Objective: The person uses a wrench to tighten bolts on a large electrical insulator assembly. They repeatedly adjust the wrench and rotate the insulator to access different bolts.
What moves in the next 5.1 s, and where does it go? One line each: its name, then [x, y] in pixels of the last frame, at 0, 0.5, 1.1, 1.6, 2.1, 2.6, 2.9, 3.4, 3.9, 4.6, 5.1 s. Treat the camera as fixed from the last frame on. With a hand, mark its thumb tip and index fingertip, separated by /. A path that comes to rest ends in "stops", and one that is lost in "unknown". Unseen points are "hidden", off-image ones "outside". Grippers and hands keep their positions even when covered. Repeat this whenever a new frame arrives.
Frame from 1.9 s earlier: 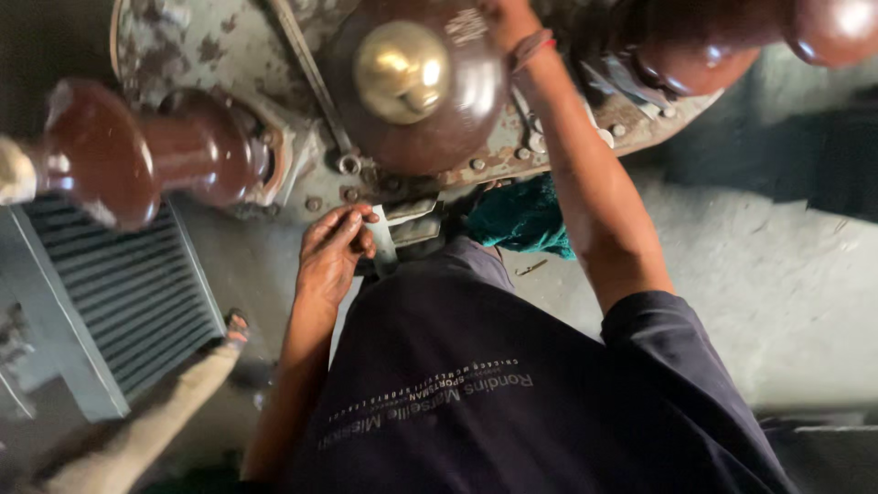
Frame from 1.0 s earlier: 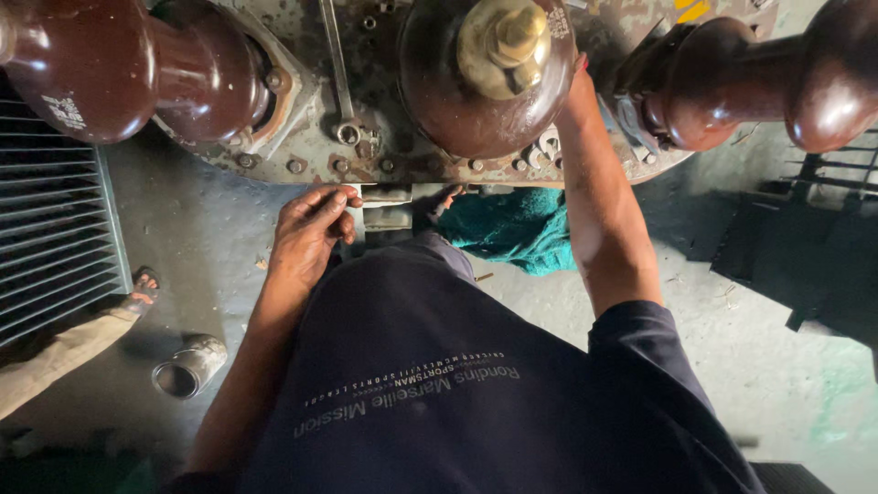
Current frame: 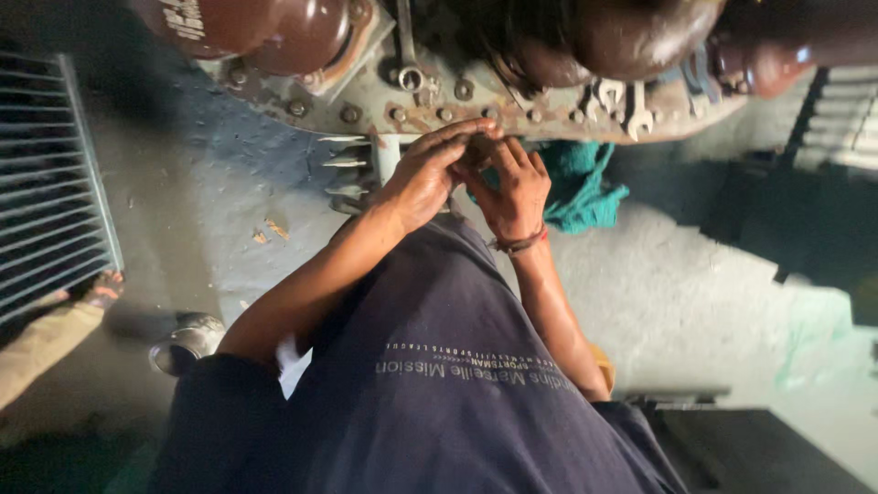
small metal nut: [491, 141] [516, 177] [565, 202] [561, 191] [560, 196] [564, 198] [553, 195] [554, 192] [559, 194] [566, 194] [572, 190]
left hand: [459, 138]/[486, 124] [457, 103]/[467, 89] outside outside outside outside outside outside outside outside outside
right hand: [467, 170]/[481, 146] [523, 185]/[520, 178] [579, 211]/[564, 202] [555, 199]/[565, 201] [556, 206]/[564, 210] [557, 204]/[565, 207] [549, 204]/[556, 204] [548, 203]/[555, 202] [554, 205]/[560, 203] [562, 201]/[567, 204] [569, 199]/[573, 199]

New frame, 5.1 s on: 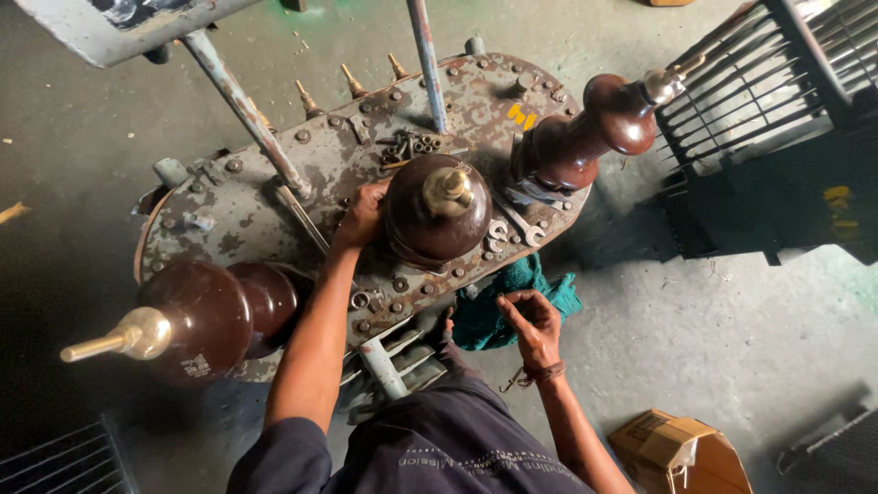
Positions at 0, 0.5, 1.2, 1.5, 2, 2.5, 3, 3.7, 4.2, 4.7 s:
left hand: [407, 198]/[415, 186] [410, 191]/[416, 172] [412, 190]/[423, 171] [411, 192]/[421, 171] [415, 189]/[423, 166] [418, 193]/[425, 175] [417, 191]/[424, 170] [412, 196]/[421, 178] [421, 196]/[426, 169] [423, 181]/[428, 161]

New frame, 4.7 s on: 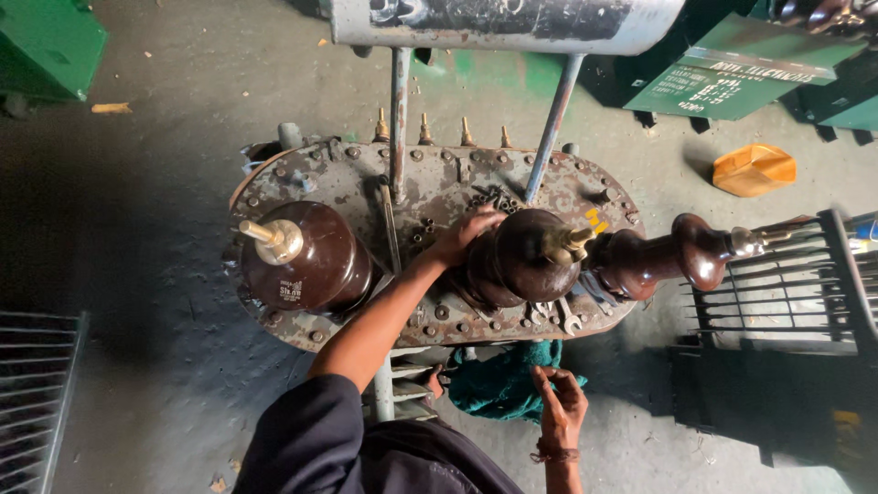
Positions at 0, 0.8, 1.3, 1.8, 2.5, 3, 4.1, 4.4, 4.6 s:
small metal nut: [536, 368] [529, 363] [533, 368] [535, 368] [543, 354] [545, 352] [545, 360] [541, 368] [537, 372]
left hand: [503, 236]/[513, 222] [505, 240]/[514, 223] [501, 238]/[510, 216] [504, 239]/[516, 219] [510, 235]/[523, 222] [515, 227]/[524, 206] [513, 233]/[524, 214] [511, 236]/[524, 217] [511, 227]/[521, 207]
right hand: [539, 374]/[542, 373] [534, 370]/[536, 370] [535, 375]/[536, 374] [538, 373]/[541, 371] [550, 357]/[552, 354] [554, 358]/[549, 352] [548, 364]/[551, 368] [546, 370]/[550, 371] [541, 377]/[546, 379]

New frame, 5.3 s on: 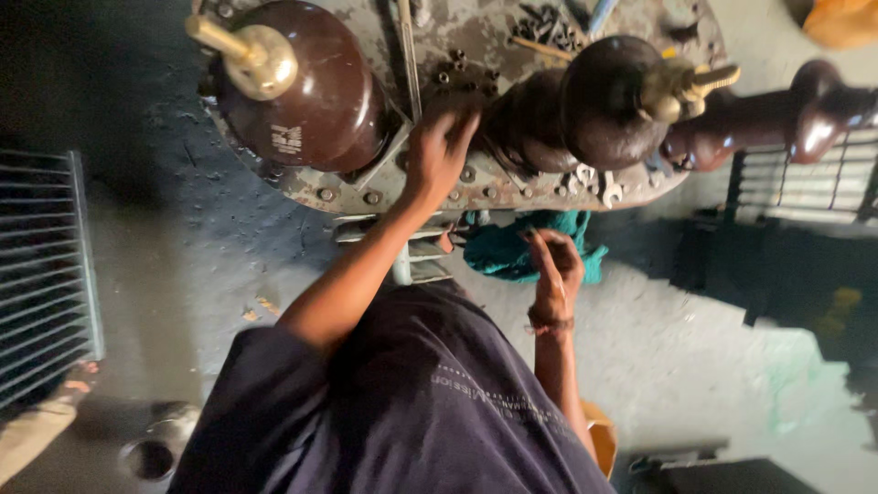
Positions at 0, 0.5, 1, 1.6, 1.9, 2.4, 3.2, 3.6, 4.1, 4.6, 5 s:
small metal nut: [530, 233] [498, 230] [521, 249] [515, 254] [518, 254] [520, 255] [523, 244] [524, 233] [525, 227] stops
left hand: [479, 122]/[482, 102] [488, 239]/[494, 218] [466, 161]/[468, 149] [466, 132]/[481, 118] [462, 130]/[478, 119] [468, 133]/[485, 99] [476, 121]/[492, 100] [479, 127]/[499, 100] [475, 121]/[487, 99] [482, 123]/[497, 103] [476, 117]/[494, 95]
right hand: [536, 242]/[536, 240] [509, 228]/[493, 234] [530, 245]/[514, 253] [523, 253]/[514, 261] [526, 253]/[518, 258] [525, 253]/[518, 258] [529, 242]/[520, 251] [530, 231]/[521, 238] [532, 226]/[523, 234] [539, 223]/[530, 228] [538, 218]/[529, 226]

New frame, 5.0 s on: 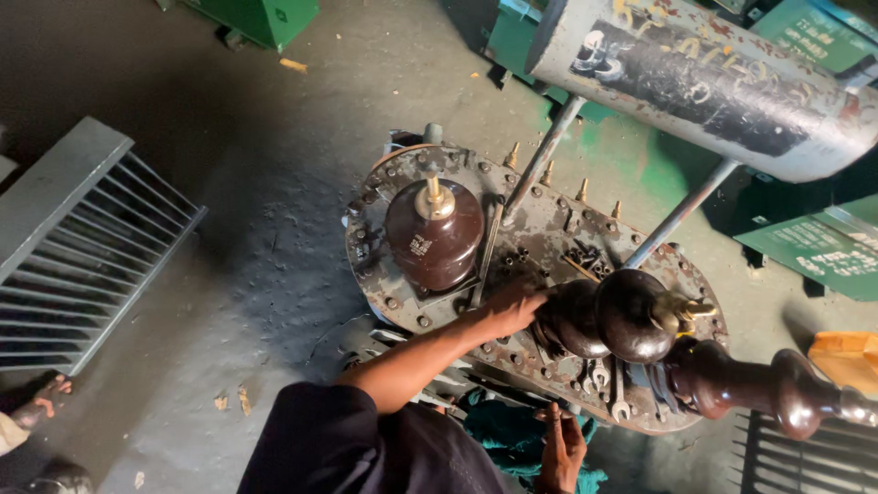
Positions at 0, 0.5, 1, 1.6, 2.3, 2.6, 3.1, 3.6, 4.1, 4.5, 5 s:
left hand: [529, 302]/[548, 293] [531, 303]/[545, 295] [535, 305]/[548, 298] [547, 307]/[555, 305] [539, 304]/[546, 300] [544, 293]/[554, 282] [550, 304]/[560, 300] [541, 295]/[550, 277] [543, 301]/[548, 287] [536, 308]/[547, 287] [533, 282]/[531, 274]

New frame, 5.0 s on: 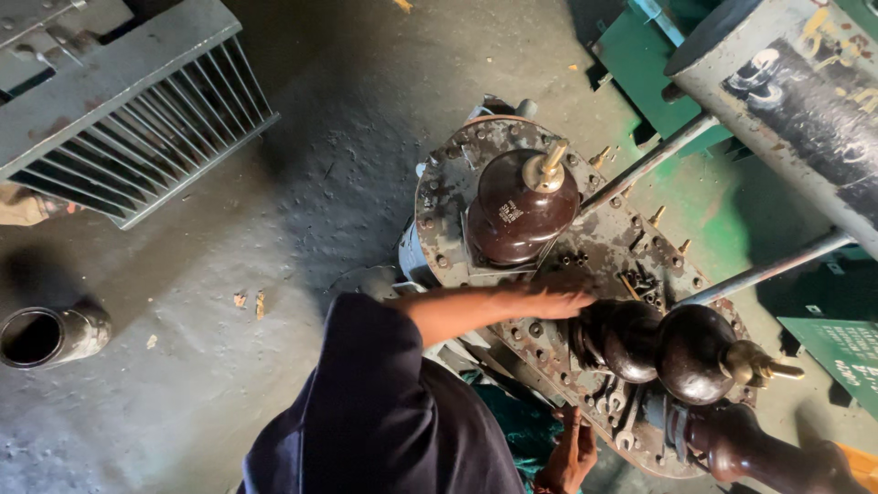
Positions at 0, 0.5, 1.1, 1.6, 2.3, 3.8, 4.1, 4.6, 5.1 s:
steel open-ended wrench: [617, 395] [617, 395] [617, 395] [617, 395] [617, 395] [617, 395] [617, 395] [606, 354] [590, 443]
left hand: [590, 287]/[592, 279] [592, 293]/[601, 282] [574, 309]/[590, 295] [585, 308]/[595, 291] [596, 294]/[597, 280] [511, 283]/[518, 272] [490, 279]/[497, 254] [521, 287]/[521, 273] [537, 295]/[552, 283]
right hand: [578, 409]/[564, 410] [574, 409]/[562, 409] [569, 400]/[557, 406] [572, 401]/[564, 404] [575, 408]/[568, 410] [567, 422]/[568, 434] [555, 409]/[563, 416] [562, 358]/[589, 360] [567, 430]/[542, 425]

